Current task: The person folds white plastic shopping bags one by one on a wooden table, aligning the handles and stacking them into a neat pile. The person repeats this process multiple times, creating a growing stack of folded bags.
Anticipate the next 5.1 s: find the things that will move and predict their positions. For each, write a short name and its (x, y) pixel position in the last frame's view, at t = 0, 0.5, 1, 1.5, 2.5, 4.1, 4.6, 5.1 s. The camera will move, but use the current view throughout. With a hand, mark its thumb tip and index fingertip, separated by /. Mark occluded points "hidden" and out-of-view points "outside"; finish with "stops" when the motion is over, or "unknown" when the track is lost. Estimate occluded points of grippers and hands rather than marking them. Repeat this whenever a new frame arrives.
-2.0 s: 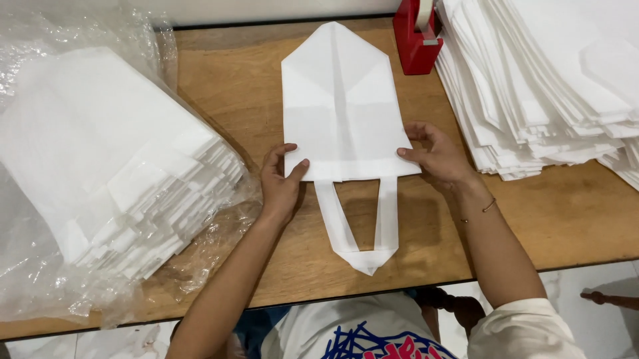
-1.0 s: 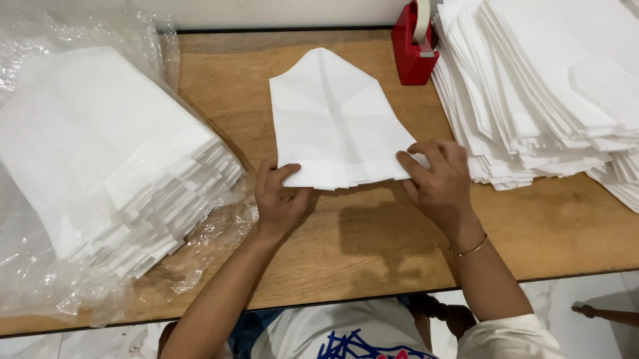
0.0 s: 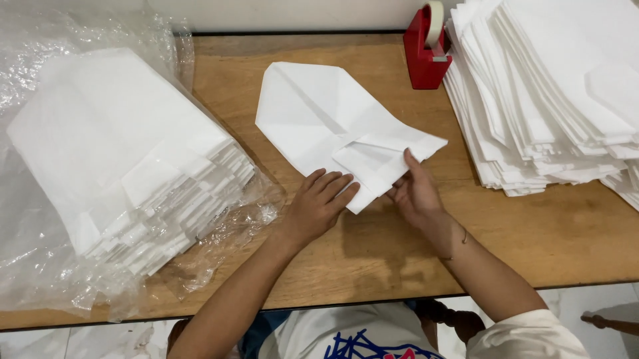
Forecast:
white shopping bag with handles: (339, 132) (335, 134) (297, 131) (288, 132) (409, 155) hidden (232, 256) (255, 243)
left hand: (348, 199)/(360, 186) (348, 200)/(351, 189) (354, 202)/(356, 186) (362, 197)/(365, 177) (326, 125)/(316, 116) (101, 117)/(76, 139) (120, 166)/(115, 178) (146, 148)/(132, 151)
right hand: (404, 146)/(388, 151) (407, 150)/(419, 126) (350, 223)/(353, 185) (362, 199)/(357, 193) (515, 172)/(519, 162) unknown

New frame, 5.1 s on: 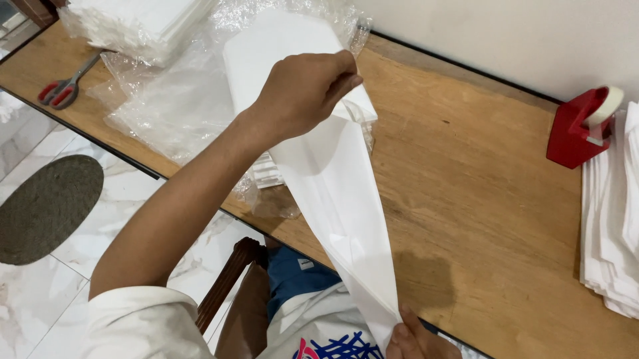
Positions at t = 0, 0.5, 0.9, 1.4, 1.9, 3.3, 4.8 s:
white shopping bag with handles: (344, 209) (344, 209) (346, 201) (332, 207) (327, 232) (342, 212) (335, 187)
left hand: (354, 88)/(344, 86) (334, 100)/(351, 102) (340, 122)/(329, 112) (253, 151)/(266, 147) (257, 150)/(253, 134) (332, 152)/(335, 147) (252, 243)/(260, 237)
right hand: (407, 325)/(398, 325) (395, 331)/(396, 324) (399, 295)/(393, 291) (391, 326)/(390, 266) (377, 204)/(373, 181) (378, 167)/(373, 150) (392, 148)/(402, 151)

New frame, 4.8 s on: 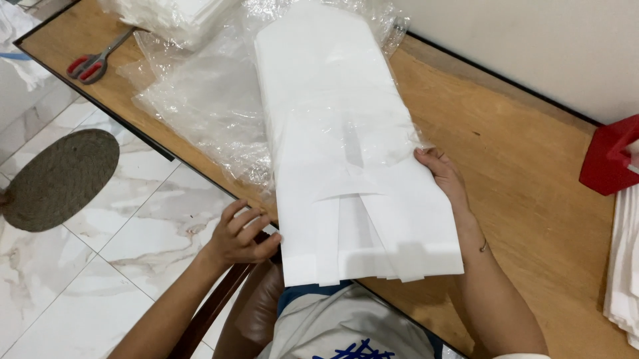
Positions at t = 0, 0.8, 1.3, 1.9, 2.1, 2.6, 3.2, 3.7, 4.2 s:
white shopping bag with handles: (359, 189) (365, 181) (356, 148) (347, 115) (341, 105) (340, 108) (346, 111) (342, 104) (339, 98)
left hand: (276, 241)/(286, 236) (315, 214)/(320, 222) (302, 208)/(321, 204) (293, 176)/(310, 167) (303, 182)/(309, 166) (303, 146)/(328, 122) (297, 114)/(309, 115) (306, 122)/(315, 116) (314, 107)/(320, 104)
right hand: (423, 156)/(433, 159) (426, 254)/(433, 213) (415, 205)/(426, 184) (398, 180)/(394, 179) (385, 162)/(384, 164) (385, 167)/(390, 163) (378, 162)/(381, 155) (374, 151)/(387, 145) (345, 201)/(372, 193)

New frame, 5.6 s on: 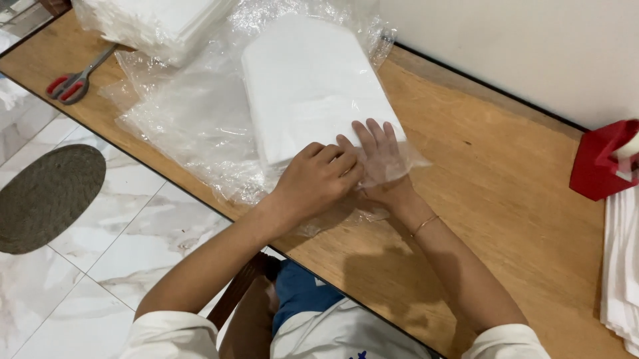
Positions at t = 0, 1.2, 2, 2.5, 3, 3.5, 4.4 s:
clear plastic pack of white bags: (319, 112) (324, 118) (337, 108) (438, 129) (510, 190) (479, 190) (496, 200)
left hand: (357, 174)/(359, 164) (246, 120)/(243, 119) (287, 123)/(256, 92) (374, 140)/(347, 97) (460, 166)/(438, 141) (456, 76)/(433, 88) (430, 144)/(422, 160)
right hand: (342, 173)/(341, 138) (492, 136)/(458, 134) (397, 133)/(396, 93) (499, 181)/(507, 135) (554, 240)/(561, 217) (599, 134)/(592, 142) (577, 217)/(550, 218)

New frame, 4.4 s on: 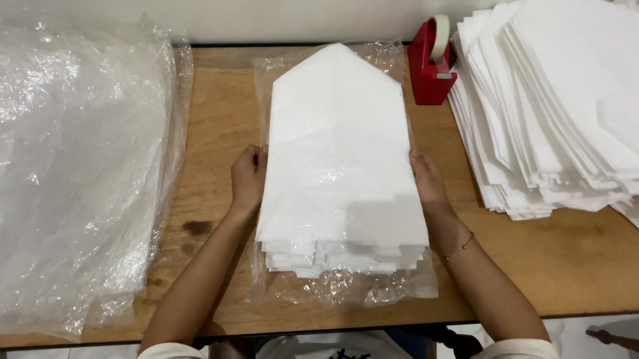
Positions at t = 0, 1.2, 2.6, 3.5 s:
clear plastic pack of white bags: (341, 170) (337, 169) (332, 171) (337, 192)
left hand: (261, 145)/(267, 162) (243, 127)/(248, 140) (247, 135)/(251, 122) (315, 321)/(294, 288)
right hand: (412, 146)/(400, 154) (413, 129)/(409, 140) (416, 148)/(397, 127) outside

